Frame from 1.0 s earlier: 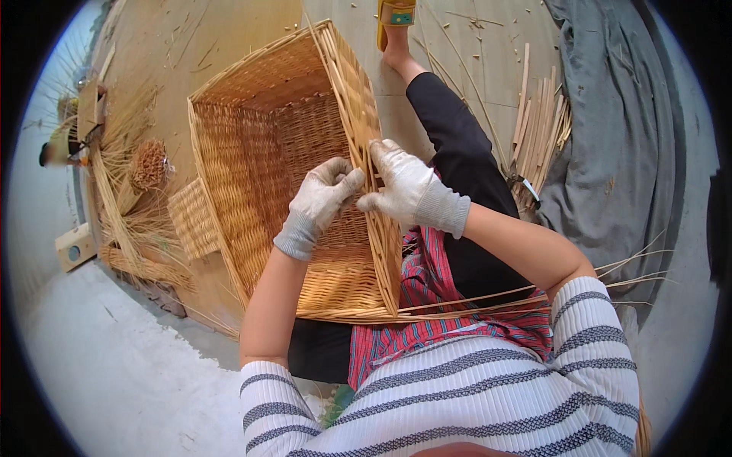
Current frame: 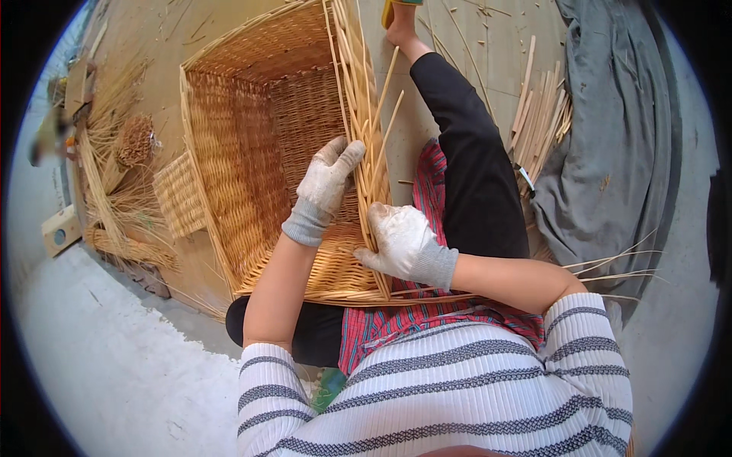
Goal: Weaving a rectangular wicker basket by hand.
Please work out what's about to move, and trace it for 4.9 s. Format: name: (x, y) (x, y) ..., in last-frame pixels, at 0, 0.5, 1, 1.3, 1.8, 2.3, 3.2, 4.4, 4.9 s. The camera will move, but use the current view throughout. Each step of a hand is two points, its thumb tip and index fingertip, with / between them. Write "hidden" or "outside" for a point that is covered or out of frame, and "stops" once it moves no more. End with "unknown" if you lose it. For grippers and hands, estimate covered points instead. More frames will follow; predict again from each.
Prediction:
rectangular wicker basket: (288, 158) (291, 161) (292, 166) (287, 164) (295, 165) (286, 157) (296, 157) (309, 186) (310, 188)
left hand: (357, 141)/(364, 143) (365, 149)/(365, 142) (374, 153)/(373, 146) (319, 122)/(320, 105) (396, 127)/(353, 81) (377, 134)/(348, 79) (393, 139)/(366, 99) (394, 146)/(356, 110) (393, 150)/(358, 116)
right hand: (359, 252)/(379, 221) (365, 117)/(370, 114) (372, 120)/(380, 102) (398, 96)/(401, 102) (369, 88)/(367, 87) (352, 202)/(368, 180) (361, 213)/(385, 180) (392, 113)/(389, 91) (386, 115)/(388, 97)

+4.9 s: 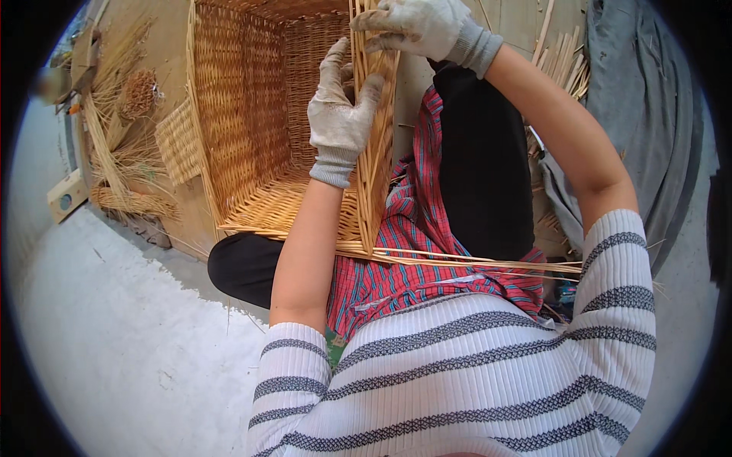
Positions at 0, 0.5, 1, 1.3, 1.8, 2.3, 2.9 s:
rectangular wicker basket: (291, 117) (290, 103) (294, 99) (293, 100) (292, 110) (299, 98) (305, 95)
left hand: (380, 79)/(345, 45) (378, 56)/(368, 52) (375, 51)/(377, 44) (344, 51)/(343, 47) (334, 54)/(333, 54) (350, 47)/(342, 49) (343, 41)/(344, 43)
right hand: (373, 42)/(376, 25) (417, 46)/(386, 33) (381, 49)/(382, 49) (344, 63)/(360, 43) (343, 69)/(358, 50) (342, 65)/(359, 48) (346, 65)/(361, 38)

